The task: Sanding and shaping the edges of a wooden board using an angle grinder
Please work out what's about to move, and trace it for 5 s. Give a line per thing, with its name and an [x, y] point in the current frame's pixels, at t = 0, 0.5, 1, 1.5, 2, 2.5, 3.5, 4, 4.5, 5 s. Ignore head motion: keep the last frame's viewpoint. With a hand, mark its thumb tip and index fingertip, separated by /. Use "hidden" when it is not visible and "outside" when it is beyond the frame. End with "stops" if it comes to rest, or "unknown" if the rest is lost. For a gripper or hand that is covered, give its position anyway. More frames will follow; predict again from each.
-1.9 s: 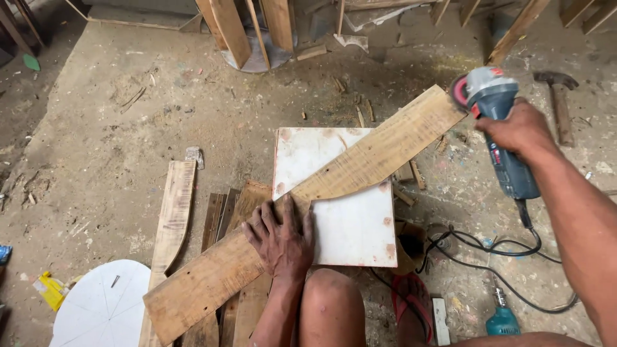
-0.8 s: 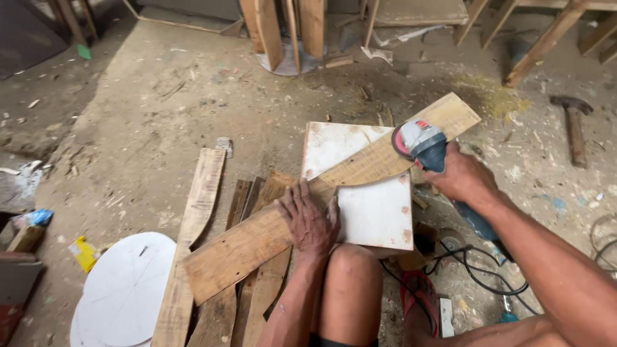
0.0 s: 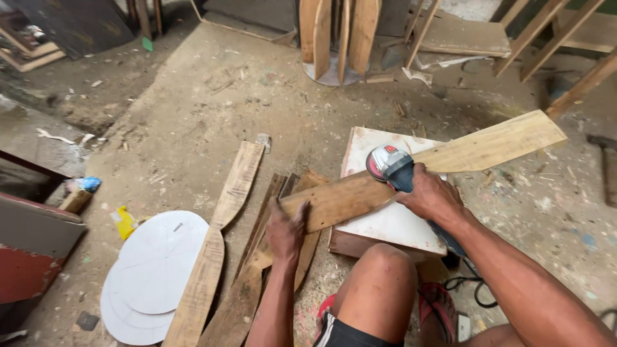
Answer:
blue angle grinder: [410, 186] [423, 184] [463, 183] [382, 197] [480, 193] [408, 199] [465, 187] [425, 200] [460, 193] [404, 206]
curved notched wooden board: [416, 168] [448, 165] [449, 172] [455, 164] [460, 173] [458, 165] [463, 166] [461, 163] [463, 167] [466, 165]
left hand: [312, 202]/[281, 198] [343, 191]/[308, 184] [338, 189]/[310, 185] [318, 186]/[307, 184] [319, 188]/[313, 185] stops
right hand: [400, 193]/[420, 178] [409, 197]/[431, 182] [440, 189]/[467, 176] [372, 208]/[393, 185] [460, 199]/[489, 188] [397, 214]/[421, 191] [445, 187]/[471, 179] [416, 211]/[437, 192] [448, 202]/[470, 190] [399, 220]/[417, 197]

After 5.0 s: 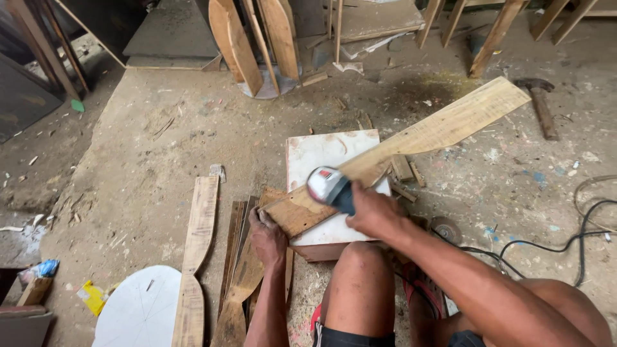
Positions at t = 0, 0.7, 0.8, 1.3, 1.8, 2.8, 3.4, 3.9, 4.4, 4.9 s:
blue angle grinder: [349, 202] [364, 194] [349, 204] [422, 177] [378, 207] [389, 196] [357, 210] [422, 167] [307, 202] [304, 194]
curved notched wooden board: [393, 147] [390, 146] [387, 145] [395, 154] [391, 148] [384, 147] [389, 147] [388, 155] [373, 147] [377, 148]
left hand: [262, 213]/[259, 209] [265, 212]/[260, 209] [265, 212]/[259, 209] [267, 213]/[263, 207] [264, 214]/[260, 208] [264, 213]/[259, 208] [262, 215]/[259, 208] [264, 214]/[258, 210] [269, 233]/[269, 226] [278, 235]/[276, 224]
right hand: [347, 219]/[359, 190] [359, 210]/[376, 181] [350, 222]/[361, 190] [409, 188]/[431, 169] [376, 226]/[391, 194] [384, 214]/[402, 187] [357, 227]/[370, 195] [403, 175]/[430, 159] [304, 217]/[317, 190] [300, 213]/[311, 185]

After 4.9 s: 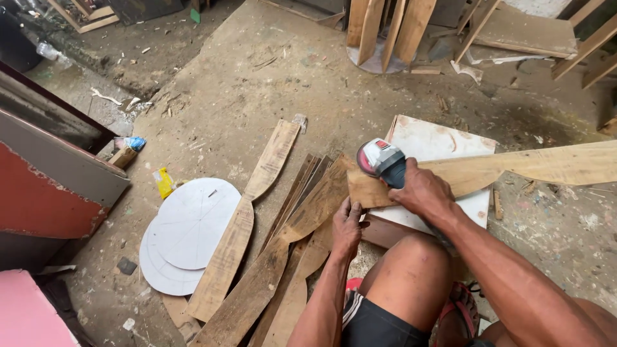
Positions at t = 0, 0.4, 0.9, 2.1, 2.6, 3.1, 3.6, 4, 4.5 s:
blue angle grinder: [398, 177] [394, 178] [434, 180] [392, 197] [394, 196] [392, 203] [410, 200] [409, 208] [421, 211]
left hand: [357, 204]/[354, 194] [357, 206]/[354, 195] [355, 206]/[351, 195] [316, 210]/[355, 194] [314, 212]/[355, 196] [315, 214]/[355, 198] [314, 214]/[355, 198] stops
right hand: [389, 194]/[407, 172] [386, 193]/[404, 173] [416, 190]/[441, 175] [385, 213]/[401, 186] [385, 214]/[401, 186] [388, 227]/[400, 196] [404, 222]/[414, 193] [406, 231]/[415, 200] [415, 233]/[427, 202]

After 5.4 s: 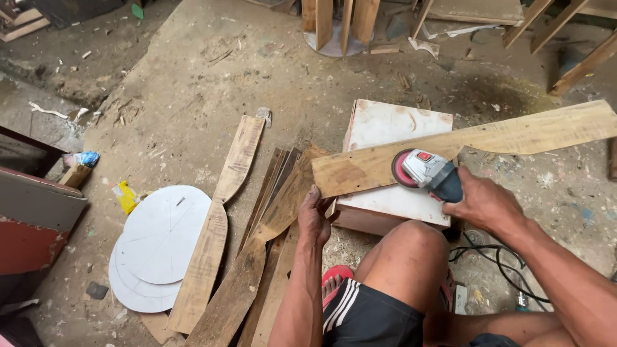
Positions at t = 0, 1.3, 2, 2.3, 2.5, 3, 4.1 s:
blue angle grinder: [448, 186] [391, 171] [399, 186] [409, 181] [390, 185] [402, 187] [582, 152]
left hand: [313, 187]/[323, 190] [315, 190]/[322, 187] [313, 189]/[322, 189] [315, 190]/[322, 192] [317, 188]/[324, 192] [317, 188]/[322, 193] [345, 193]/[347, 168]
right hand: [446, 211]/[454, 182] [381, 188]/[402, 167] [392, 204]/[409, 178] [401, 199]/[419, 175] [386, 205]/[400, 177] [396, 205]/[410, 176] [577, 145]/[583, 136]

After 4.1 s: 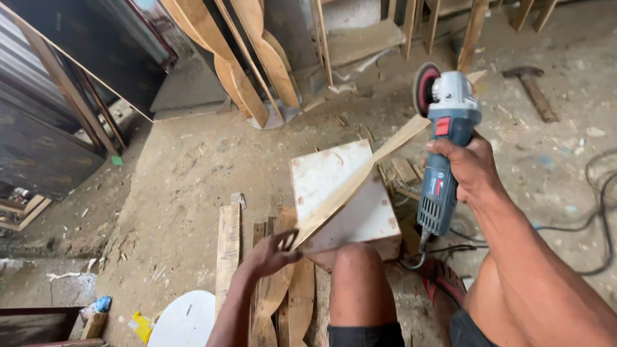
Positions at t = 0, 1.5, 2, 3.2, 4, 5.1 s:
blue angle grinder: [445, 149] [326, 224] [341, 207] [380, 166] [379, 163] [324, 226]
curved notched wooden board: [374, 161] [372, 142] [365, 145] [367, 144] [368, 147] [371, 143]
left hand: [301, 254]/[299, 229] [309, 228]/[314, 230] [307, 230]/[309, 231] [309, 229]/[309, 232] [310, 227]/[309, 231] [311, 230]/[314, 233]
right hand: [436, 147]/[442, 136] [322, 245]/[334, 213] [336, 227]/[353, 197] [372, 180]/[389, 160] [373, 178]/[386, 158] [323, 244]/[336, 213]

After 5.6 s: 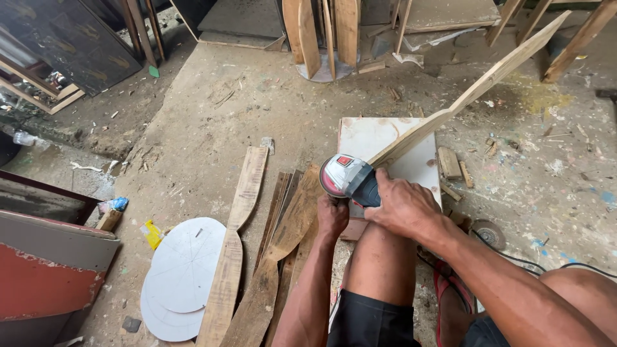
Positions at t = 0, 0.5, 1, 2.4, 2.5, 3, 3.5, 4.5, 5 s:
blue angle grinder: [367, 192] [366, 193] [389, 178] [392, 174] [382, 183] [451, 147] [451, 140] [436, 154] [504, 133]
curved notched wooden board: [448, 114] [446, 116] [444, 117] [449, 115] [445, 115] [446, 118] [449, 115] [458, 113] [392, 146]
left hand: [350, 193]/[356, 197] [347, 195]/[352, 198] [353, 193]/[353, 194] [356, 190]/[355, 194] [355, 190]/[354, 193] [357, 190]/[354, 195] [358, 189]/[355, 194] [360, 189]/[359, 194] [289, 211]/[294, 213]
right hand: [366, 210]/[383, 176] [364, 212]/[381, 180] [378, 202]/[402, 173] [387, 194]/[410, 164] [377, 200]/[397, 174] [438, 157]/[464, 142] [439, 151]/[462, 135] [428, 166]/[450, 146] [483, 132]/[495, 122]

